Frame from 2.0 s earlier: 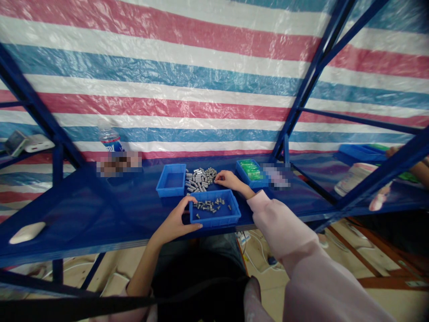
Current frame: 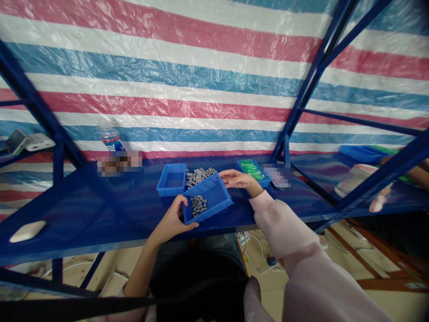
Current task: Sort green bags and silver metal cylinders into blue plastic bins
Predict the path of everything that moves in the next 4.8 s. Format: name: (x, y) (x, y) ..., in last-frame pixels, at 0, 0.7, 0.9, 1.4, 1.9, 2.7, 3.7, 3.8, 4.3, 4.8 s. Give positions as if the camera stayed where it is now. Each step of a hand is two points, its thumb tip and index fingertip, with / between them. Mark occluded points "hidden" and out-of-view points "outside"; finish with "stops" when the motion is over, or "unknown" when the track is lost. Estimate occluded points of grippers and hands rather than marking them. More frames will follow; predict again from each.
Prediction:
silver metal cylinder: hidden hidden hidden hidden hidden (219, 178) (217, 193) (220, 203) stops
left hand: (198, 223)/(187, 207) (199, 222)/(189, 190) (198, 221)/(189, 189) (198, 220)/(191, 188) (195, 221)/(197, 197) (190, 221)/(197, 199) stops
right hand: (229, 184)/(218, 176) (223, 181)/(217, 180) (223, 182)/(219, 181) (224, 187)/(221, 187) (222, 185)/(219, 185) (220, 180)/(216, 177) (219, 190)/(215, 187) (216, 184)/(213, 183) (211, 179)/(210, 176) (209, 184)/(211, 184)

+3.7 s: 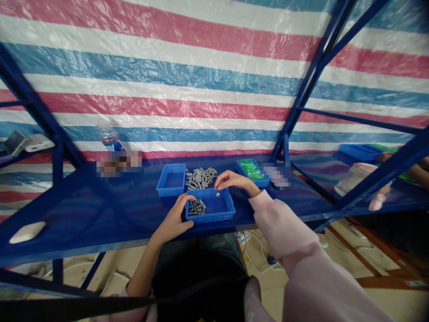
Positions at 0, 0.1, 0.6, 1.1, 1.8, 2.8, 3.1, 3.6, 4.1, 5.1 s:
silver metal cylinder: (217, 193) (220, 203) stops
silver metal cylinder: hidden hidden hidden (211, 182) (213, 180) (220, 205) stops
silver metal cylinder: hidden hidden hidden hidden hidden (212, 181) (213, 182) (214, 183) (219, 199) (219, 199)
right hand: (218, 190)/(215, 187) (216, 184)/(213, 183) (211, 179)/(209, 176) (209, 184)/(210, 184) (212, 180)/(212, 179) (211, 185)/(210, 180) (213, 185)/(213, 183) (216, 187)/(215, 184) (213, 183)/(210, 180) (213, 184)/(212, 183)

